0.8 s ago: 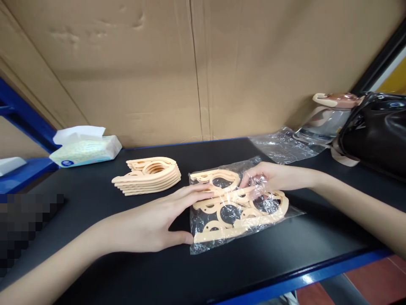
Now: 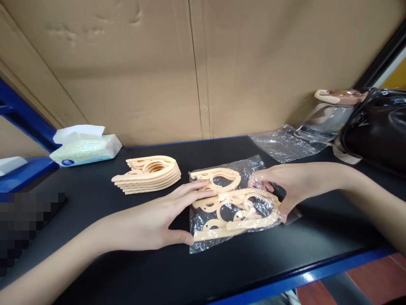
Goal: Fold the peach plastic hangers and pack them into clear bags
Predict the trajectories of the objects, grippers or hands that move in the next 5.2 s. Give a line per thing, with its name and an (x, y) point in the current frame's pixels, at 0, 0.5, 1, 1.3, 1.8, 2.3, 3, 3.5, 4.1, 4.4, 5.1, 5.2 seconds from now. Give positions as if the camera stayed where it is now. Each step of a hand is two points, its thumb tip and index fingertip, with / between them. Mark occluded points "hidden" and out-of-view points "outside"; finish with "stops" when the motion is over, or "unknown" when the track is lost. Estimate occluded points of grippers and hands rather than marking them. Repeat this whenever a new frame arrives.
peach folding hanger: (247, 209) (231, 212) (229, 213) (226, 214) (227, 215) (226, 214) stops
peach folding hanger: (147, 168) (147, 168) (147, 168) (147, 168) (147, 168) (147, 168) (147, 168) (147, 168) (149, 168) (152, 162) (220, 201) (221, 190)
left hand: (193, 237)/(216, 193) (195, 235)/(216, 190) (195, 236)/(217, 190) (194, 236)/(217, 190) (184, 216)/(213, 191) (189, 196)/(208, 192) (182, 190)/(205, 184) (162, 169)/(161, 152) (168, 172)/(162, 160) (170, 172)/(164, 151) (221, 224)/(214, 172) (215, 218)/(208, 166)
right hand: (282, 222)/(267, 198) (259, 223)/(238, 197) (259, 226)/(236, 198) (257, 223)/(230, 197) (258, 227)/(239, 201) (256, 222)/(249, 204) (255, 213)/(254, 202) (254, 213)/(254, 202) (254, 197)/(262, 192) (261, 175)/(271, 177) (239, 210)/(245, 211) (240, 196)/(246, 201)

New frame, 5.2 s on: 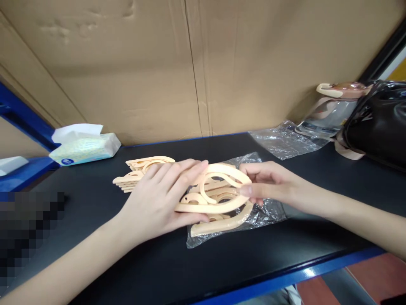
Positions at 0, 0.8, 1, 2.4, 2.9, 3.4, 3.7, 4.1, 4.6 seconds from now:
peach folding hanger: (214, 188) (214, 180) (214, 180) (218, 183) (246, 158) (277, 171) (257, 177) (235, 183) (220, 187)
left hand: (211, 217)/(203, 164) (198, 206)/(196, 157) (197, 202)/(197, 158) (199, 199)/(203, 163) (209, 210)/(211, 170) (195, 195)/(207, 183) (196, 196)/(209, 184) (197, 197)/(210, 183) (206, 207)/(209, 183)
right hand: (235, 194)/(242, 199) (239, 181)/(240, 188) (238, 181)/(238, 188) (234, 185)/(226, 174) (251, 177)/(239, 140) (286, 178)/(263, 161) (266, 192)/(253, 172) (256, 196)/(248, 168) (246, 193)/(244, 170)

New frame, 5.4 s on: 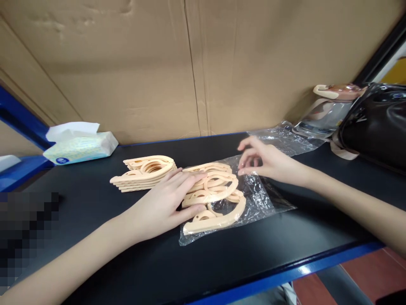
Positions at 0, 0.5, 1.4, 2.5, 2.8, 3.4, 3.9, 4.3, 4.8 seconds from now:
peach folding hanger: (209, 186) (214, 180) hidden (224, 186) stops
clear plastic bag with hangers: (232, 198) (237, 191) (233, 190) (224, 189) (227, 191) (228, 194) (228, 195) (237, 196) (240, 198)
left hand: (204, 206)/(208, 177) (242, 221)/(237, 182) (245, 210)/(242, 165) (248, 217)/(251, 221) (254, 230)/(254, 233) (251, 233)/(257, 236) (251, 218)/(255, 214) (260, 234)/(256, 217) (262, 235)/(256, 233)
right hand: (239, 174)/(240, 155) (247, 170)/(244, 149) (238, 177)/(226, 140) (238, 160)/(231, 150) (237, 156)/(242, 167) (230, 163)/(241, 167) (232, 167)/(232, 168) (240, 159)/(252, 173) (246, 161)/(269, 184)

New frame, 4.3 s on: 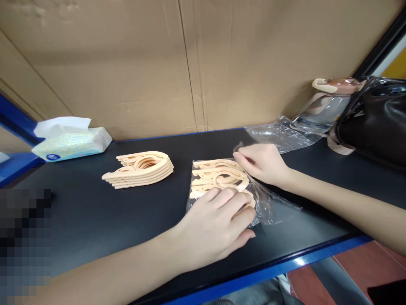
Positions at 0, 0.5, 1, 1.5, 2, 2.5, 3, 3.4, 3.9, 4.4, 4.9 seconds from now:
clear plastic bag with hangers: (232, 191) (235, 193) (232, 194) (225, 195) (219, 192) (219, 192) (216, 174) (213, 144) stops
clear plastic bag: (282, 135) (282, 135) (282, 135) (282, 135) (282, 135) (282, 135) (282, 135) (305, 148) (290, 213) (245, 190) (232, 205)
left hand: (255, 229)/(251, 212) (256, 230)/(251, 229) (260, 244)/(257, 241) (265, 265)/(269, 257) (238, 218)/(239, 216) (241, 217)/(242, 194) (226, 195)/(234, 171) (227, 157)/(228, 146) (228, 148)/(229, 141) (208, 200)/(218, 184) (198, 209)/(198, 171)
right hand: (235, 154)/(247, 168) (242, 156)/(265, 179) (239, 163)/(255, 178) (239, 186)/(223, 175) (229, 184)/(212, 168) (229, 181)/(212, 161) (237, 155)/(230, 142) (271, 154)/(274, 164) (257, 215)/(248, 223) (227, 206)/(211, 205) (247, 165)/(249, 167)

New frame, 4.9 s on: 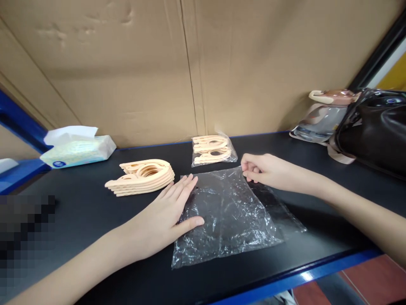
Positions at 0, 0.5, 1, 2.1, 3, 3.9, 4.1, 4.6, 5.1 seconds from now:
peach folding hanger: (140, 173) (140, 173) (140, 173) (140, 173) (141, 173) (184, 181) (208, 205) (210, 203) (212, 193)
clear plastic bag: (232, 215) (231, 219) (231, 210) (227, 213) (218, 208) stops
left hand: (198, 219)/(199, 180) (199, 250)/(196, 186) (196, 258)/(193, 181) (186, 257)/(193, 178) (142, 179)/(143, 158) (192, 201)/(182, 161) (211, 226)/(204, 178) (211, 235)/(206, 174) (197, 216)/(193, 172)
right hand: (247, 174)/(250, 177) (240, 184)/(248, 175) (238, 176)/(247, 170) (239, 235)/(214, 188) (251, 218)/(227, 189) (236, 185)/(238, 187) (223, 204)/(242, 206) (225, 203)/(237, 206) (228, 194)/(231, 200)

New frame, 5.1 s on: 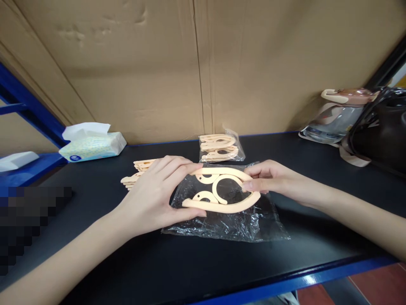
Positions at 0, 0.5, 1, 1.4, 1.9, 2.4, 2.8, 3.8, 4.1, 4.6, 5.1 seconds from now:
peach folding hanger: (222, 189) (225, 188) (223, 190) (229, 196) (275, 164) (257, 179) (251, 181) (219, 182) (213, 182) (212, 180) (211, 178)
left hand: (206, 211)/(203, 168) (210, 207)/(203, 165) (209, 208)/(203, 167) (224, 221)/(213, 170) (177, 188)/(207, 176) (202, 200)/(212, 184) (208, 211)/(219, 190) (212, 222)/(227, 201) (212, 222)/(227, 202) (211, 218)/(214, 201) (211, 216)/(215, 200)
right hand: (238, 190)/(240, 197) (238, 190)/(238, 197) (235, 192)/(232, 195) (233, 221)/(217, 178) (279, 176)/(259, 146) (259, 195)/(241, 168) (261, 197)/(241, 163) (241, 185)/(233, 162) (234, 184)/(231, 164) stops

